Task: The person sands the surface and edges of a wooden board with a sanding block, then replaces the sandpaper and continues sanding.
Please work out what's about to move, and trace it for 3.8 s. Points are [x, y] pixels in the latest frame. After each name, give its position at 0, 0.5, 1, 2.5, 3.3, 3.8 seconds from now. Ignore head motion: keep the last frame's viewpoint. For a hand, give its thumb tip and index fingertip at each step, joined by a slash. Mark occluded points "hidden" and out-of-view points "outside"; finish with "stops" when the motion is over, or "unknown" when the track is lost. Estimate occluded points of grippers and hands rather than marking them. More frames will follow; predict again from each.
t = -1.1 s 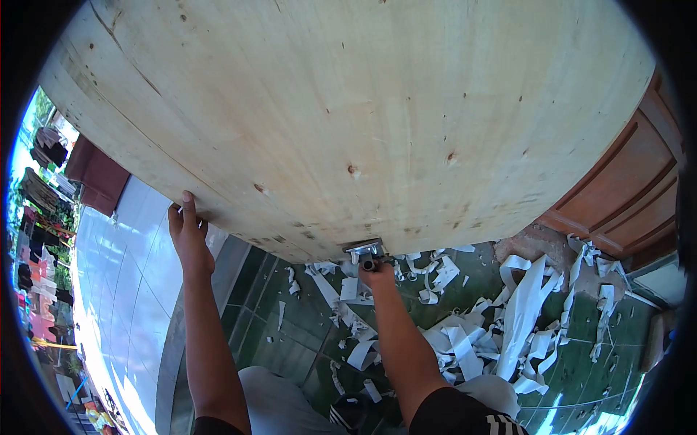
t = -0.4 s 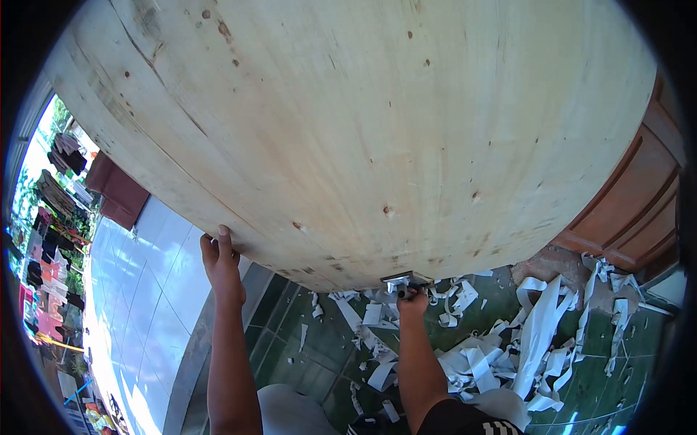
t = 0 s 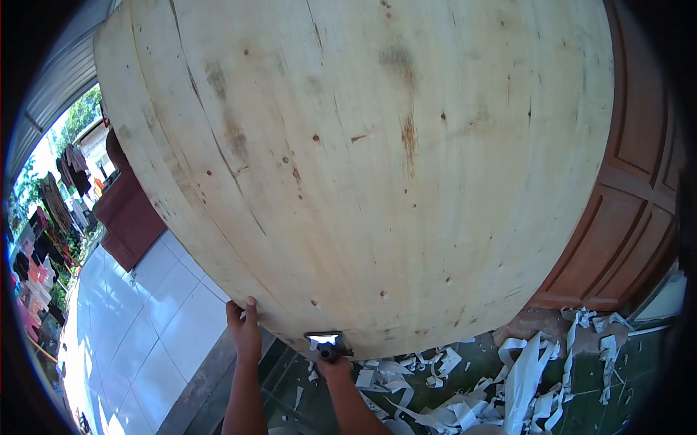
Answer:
plywood board: [359, 141] [377, 149] [387, 181] [410, 251] [418, 189] [274, 59]
black sanding block: [326, 344] [436, 233] outside hidden hidden hidden
left hand: [249, 298]/[246, 301] [240, 303]/[244, 299] [111, 189]/[140, 191] [64, 228]/[97, 244] [41, 265]/[72, 280] unknown
right hand: [342, 346]/[341, 339] [441, 242]/[452, 223] [507, 5]/outside unknown

